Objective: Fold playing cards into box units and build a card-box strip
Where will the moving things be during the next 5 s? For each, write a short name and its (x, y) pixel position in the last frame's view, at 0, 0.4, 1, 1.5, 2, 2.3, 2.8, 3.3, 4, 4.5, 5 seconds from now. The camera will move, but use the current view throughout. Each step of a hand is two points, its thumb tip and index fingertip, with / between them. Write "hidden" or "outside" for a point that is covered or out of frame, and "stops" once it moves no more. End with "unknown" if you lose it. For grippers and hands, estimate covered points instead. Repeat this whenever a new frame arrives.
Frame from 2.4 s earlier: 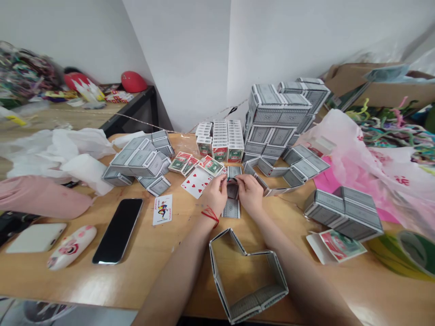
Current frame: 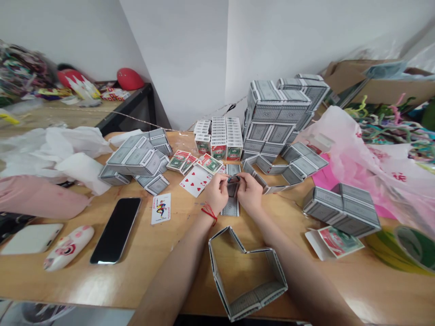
red hearts playing card with grey back: (232, 187) (233, 186) (232, 185) (230, 185) (230, 185) (231, 182) (228, 178) (227, 179) (229, 174) stops
left hand: (226, 181)/(228, 182) (226, 182)/(229, 182) (224, 181)/(226, 181) (225, 180)/(226, 178) (220, 182)/(227, 176) (221, 183)/(228, 173) (218, 173)/(219, 174) (216, 173)/(216, 169) (223, 176)/(220, 166) (223, 177)/(221, 166) (225, 180)/(222, 166)
right hand: (243, 180)/(236, 176) (244, 182)/(236, 176) (242, 179)/(236, 174) (239, 179)/(235, 179) (241, 180)/(235, 178) (243, 179)/(237, 176) (241, 178)/(239, 174) (233, 178)/(233, 177) (234, 178)/(234, 169) stops

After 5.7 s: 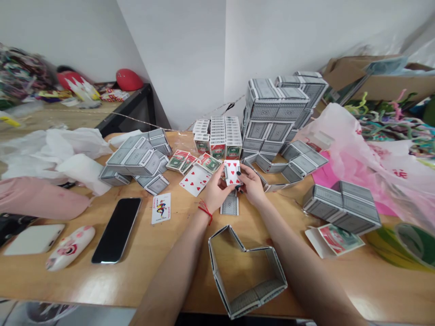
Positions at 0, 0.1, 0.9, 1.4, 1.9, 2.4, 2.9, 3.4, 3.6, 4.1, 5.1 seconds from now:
red hearts playing card with grey back: (232, 173) (233, 173) (230, 175) (229, 180) (231, 183) (230, 182) (230, 184) (231, 186) (231, 186) (229, 188) (224, 192)
left hand: (235, 186)/(225, 165) (235, 186)/(225, 165) (224, 176)/(221, 166) (221, 178)/(221, 173) (222, 179)/(223, 176) (223, 178)/(222, 176) (221, 180)/(224, 177) (221, 180)/(226, 179) (220, 179)/(226, 179) (218, 179)/(224, 180) (223, 180)/(224, 184)
right hand: (238, 175)/(236, 166) (237, 175)/(236, 165) (236, 177)/(235, 168) (234, 176)/(235, 175) (236, 178)/(235, 175) (236, 179)/(235, 175) (236, 180)/(233, 175) (238, 180)/(233, 178) (238, 180)/(233, 179) (236, 181)/(232, 179) (231, 183)/(227, 192)

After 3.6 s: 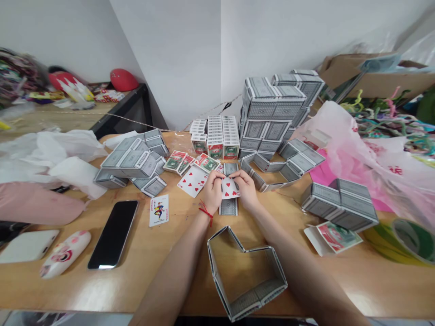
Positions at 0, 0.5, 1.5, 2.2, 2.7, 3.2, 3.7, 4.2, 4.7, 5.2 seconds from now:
red hearts playing card with grey back: (229, 187) (228, 188) (222, 193) (220, 190) (221, 183) (223, 185) stops
left hand: (218, 180)/(224, 180) (216, 179)/(223, 181) (221, 180)/(222, 185) (218, 174)/(223, 175) (220, 173)/(213, 163) (222, 176)/(221, 174) (224, 177)/(224, 175) stops
right hand: (236, 180)/(231, 179) (234, 181)/(230, 179) (229, 184)/(226, 192) (228, 184)/(226, 190) (225, 180)/(222, 182) (223, 184)/(221, 187) (225, 184)/(221, 186) (223, 182)/(222, 187) (224, 180)/(222, 186) (225, 180)/(222, 190)

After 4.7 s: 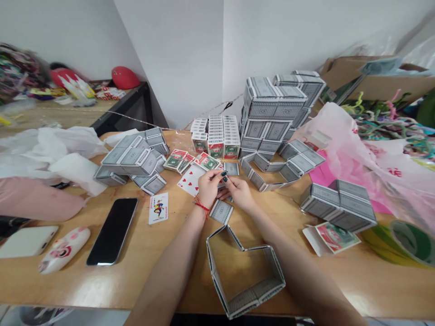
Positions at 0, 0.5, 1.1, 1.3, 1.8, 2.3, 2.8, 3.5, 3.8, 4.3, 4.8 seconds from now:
left hand: (224, 174)/(225, 173) (224, 174)/(225, 174) (222, 174)/(223, 172) (218, 173)/(220, 170) (223, 175)/(225, 173) (226, 176)/(229, 175) (224, 177)/(226, 176) (224, 176)/(220, 180) (225, 177)/(219, 181) (223, 176)/(227, 174) (224, 176)/(225, 173)
right hand: (224, 179)/(222, 185) (224, 179)/(221, 189) (224, 181)/(221, 186) (224, 180)/(221, 182) (236, 175)/(231, 174) (235, 174)/(233, 172) (233, 177)/(228, 175) (231, 181)/(225, 174) (231, 182)/(224, 174) (235, 177)/(230, 173) (235, 176)/(230, 174)

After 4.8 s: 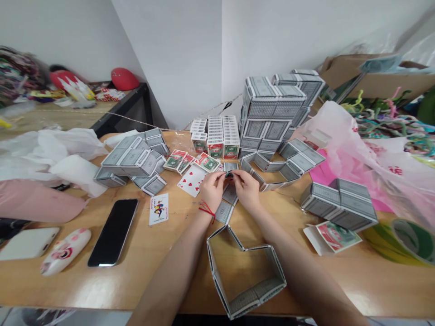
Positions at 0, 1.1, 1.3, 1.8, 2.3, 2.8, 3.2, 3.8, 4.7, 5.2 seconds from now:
left hand: (224, 176)/(225, 173) (219, 183)/(229, 174) (222, 181)/(229, 175) (225, 177)/(224, 177) (227, 177)/(220, 178) (224, 177)/(224, 176) (218, 181)/(227, 173) (224, 178)/(228, 173) stops

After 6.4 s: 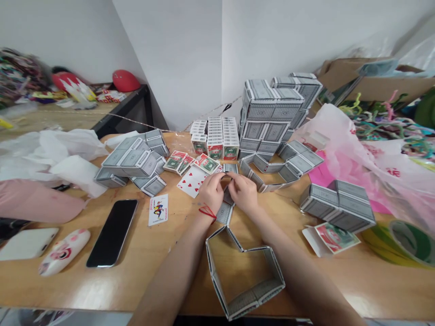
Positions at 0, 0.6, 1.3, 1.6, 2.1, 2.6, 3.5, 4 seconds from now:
red hearts playing card with grey back: (227, 188) (226, 184) (226, 178) (228, 181) (226, 181) (230, 186) stops

